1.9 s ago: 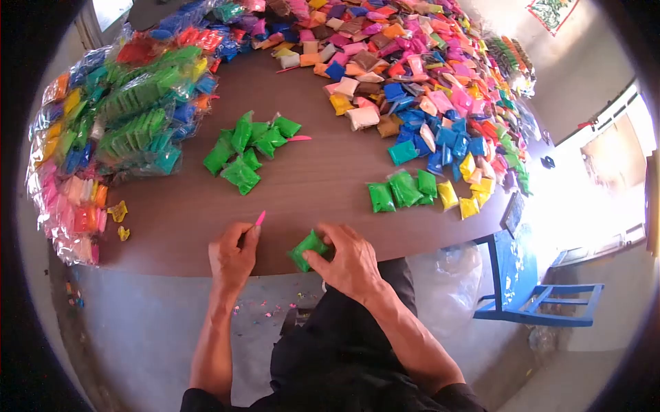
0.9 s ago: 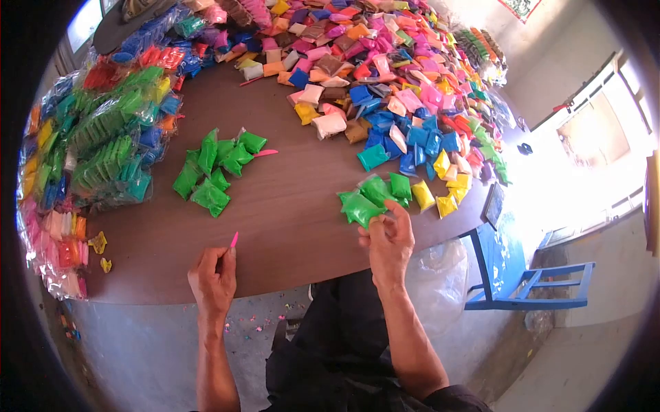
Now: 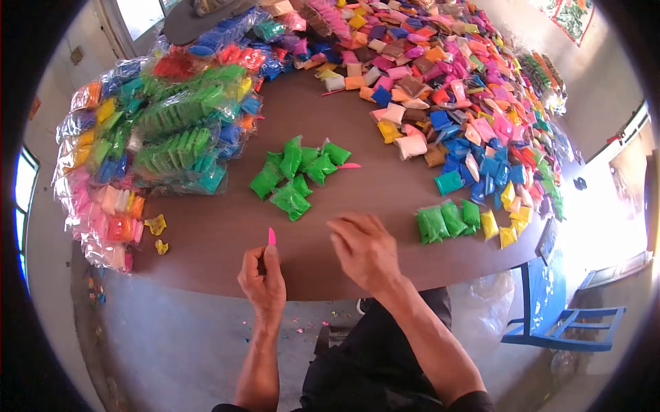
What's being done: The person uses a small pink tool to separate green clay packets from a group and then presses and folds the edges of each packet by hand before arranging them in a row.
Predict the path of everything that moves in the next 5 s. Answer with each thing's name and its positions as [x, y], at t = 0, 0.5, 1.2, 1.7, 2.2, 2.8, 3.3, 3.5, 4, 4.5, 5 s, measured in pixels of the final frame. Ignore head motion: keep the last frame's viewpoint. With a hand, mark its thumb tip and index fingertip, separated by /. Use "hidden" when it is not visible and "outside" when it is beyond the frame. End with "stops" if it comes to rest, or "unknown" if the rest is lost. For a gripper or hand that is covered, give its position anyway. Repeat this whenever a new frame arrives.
small pink tool: [271, 237] [277, 239] [279, 239] [282, 239] [284, 239] [308, 248] stops
green clay packet: [291, 202] [299, 223] [328, 268] [331, 265] [338, 258] [342, 263] [344, 264] stops
green clay packet: [299, 187] [300, 204] [316, 230] stops
left hand: [271, 248]/[271, 255] [272, 248]/[272, 255] [275, 249]/[275, 257] [280, 246]/[278, 253] [281, 247]/[279, 255] [305, 257]/[301, 258] stops
right hand: [335, 237]/[334, 222] [310, 241]/[303, 215] [327, 295]/[327, 261] [323, 300]/[329, 260] [333, 305]/[335, 267] [334, 304]/[339, 265] [334, 309]/[342, 268] [335, 307]/[344, 264] [350, 307]/[358, 264] [342, 305]/[345, 264] [344, 305]/[347, 265]

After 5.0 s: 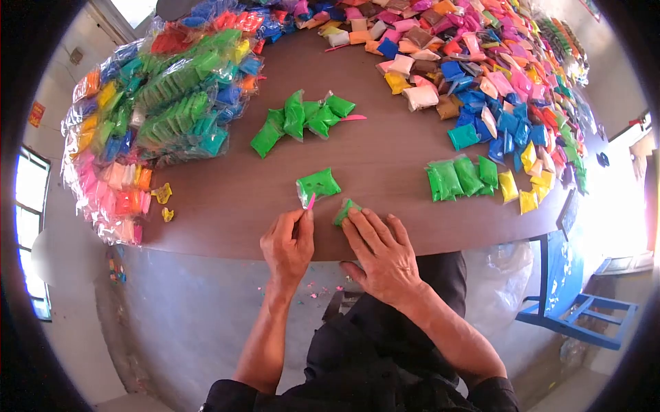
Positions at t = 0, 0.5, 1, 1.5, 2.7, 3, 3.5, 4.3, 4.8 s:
small pink tool: [310, 204] [334, 219] [341, 209] [343, 199] [331, 223] [331, 223] [333, 221] [355, 237] [326, 232]
left hand: [308, 212]/[303, 214] [327, 229]/[324, 224] [334, 216]/[333, 211] [337, 201]/[333, 201] [324, 228]/[319, 228] [322, 228]/[318, 228] [327, 233]/[323, 232] [345, 244]/[341, 242] [323, 241]/[319, 241]
right hand: [347, 267]/[348, 222] [345, 264]/[347, 226] [345, 263]/[345, 224] [342, 264]/[345, 221] [343, 263]/[345, 226] [343, 263]/[345, 227] [358, 261]/[365, 216] [368, 250]/[372, 224] [365, 250]/[372, 226]

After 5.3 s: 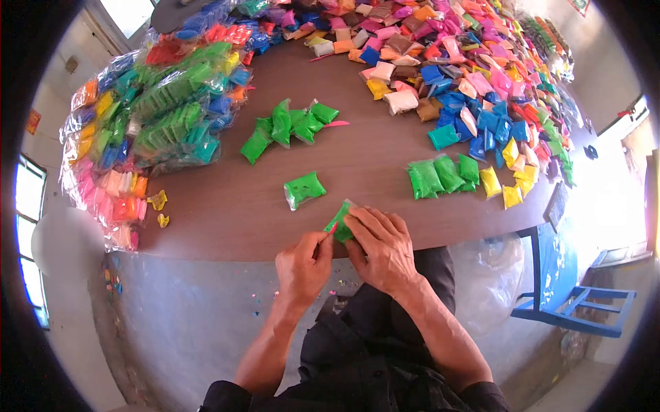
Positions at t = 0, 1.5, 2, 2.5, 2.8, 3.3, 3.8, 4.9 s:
small pink tool: [332, 230] [329, 231] [309, 233] [333, 222] [349, 213] [350, 205] [343, 206] [329, 209]
green clay packet: [343, 221] [349, 225] [344, 218] [356, 211] [354, 212] [356, 213] [357, 217] [358, 219]
left hand: [326, 237]/[322, 235] [323, 238]/[318, 241] [304, 242]/[300, 243] [327, 233]/[322, 232] [343, 220]/[338, 222] [345, 209]/[340, 212] [337, 212]/[330, 214] [327, 214]/[319, 218]
right hand: [350, 243]/[350, 219] [351, 259]/[356, 230] [349, 232]/[353, 221] [364, 223]/[368, 205] [363, 234]/[362, 212] [365, 236]/[361, 212] [375, 241]/[360, 215] [377, 233]/[362, 217]

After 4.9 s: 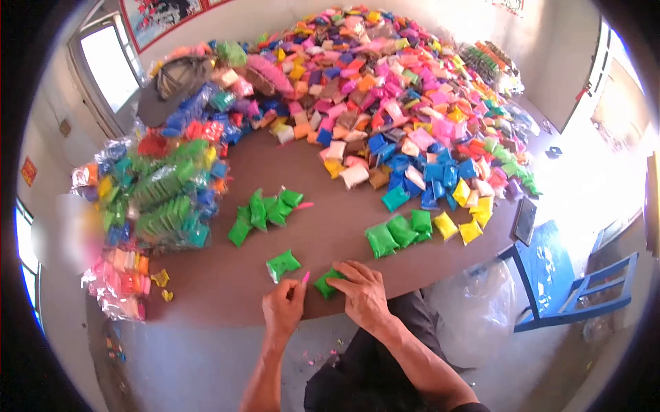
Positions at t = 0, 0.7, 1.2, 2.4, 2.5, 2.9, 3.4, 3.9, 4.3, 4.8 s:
small pink tool: [305, 278] [310, 275] [322, 265] [333, 268] [333, 268] [318, 277] [308, 277] [300, 278] stops
green clay packet: [329, 282] [331, 281] [330, 285] [334, 285] [333, 286] [334, 285] [332, 285] [357, 265] [356, 267] [358, 248]
left hand: [303, 282]/[298, 286] [307, 282]/[303, 283] [315, 268]/[311, 267] [329, 272]/[324, 271] [327, 272]/[323, 272] [313, 281]/[308, 281] [304, 282]/[301, 283] [297, 285]/[293, 285] stops
right hand: [347, 292]/[332, 280] [326, 304]/[328, 291] [334, 297]/[331, 292] [338, 300]/[332, 294] [337, 298]/[333, 294] [337, 300]/[332, 295] [337, 300]/[331, 294] [364, 279]/[362, 272] [362, 282]/[357, 276] [360, 275]/[354, 264]

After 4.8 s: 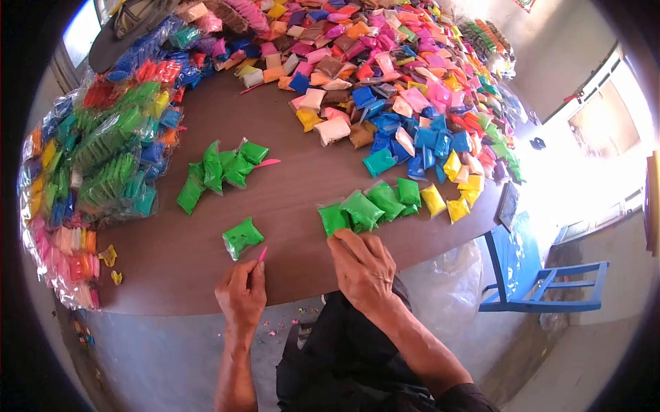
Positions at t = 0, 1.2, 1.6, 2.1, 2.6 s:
small pink tool: [262, 255] [215, 247] [193, 247] [143, 219] [128, 210]
left hand: [259, 265]/[254, 263] [212, 257]/[210, 259] [191, 253]/[191, 256] [142, 226]/[142, 232] [127, 217]/[128, 225]
right hand: [338, 254]/[332, 241] [267, 266]/[260, 254] [241, 247]/[234, 228] [248, 248]/[243, 226] [249, 247]/[244, 223]

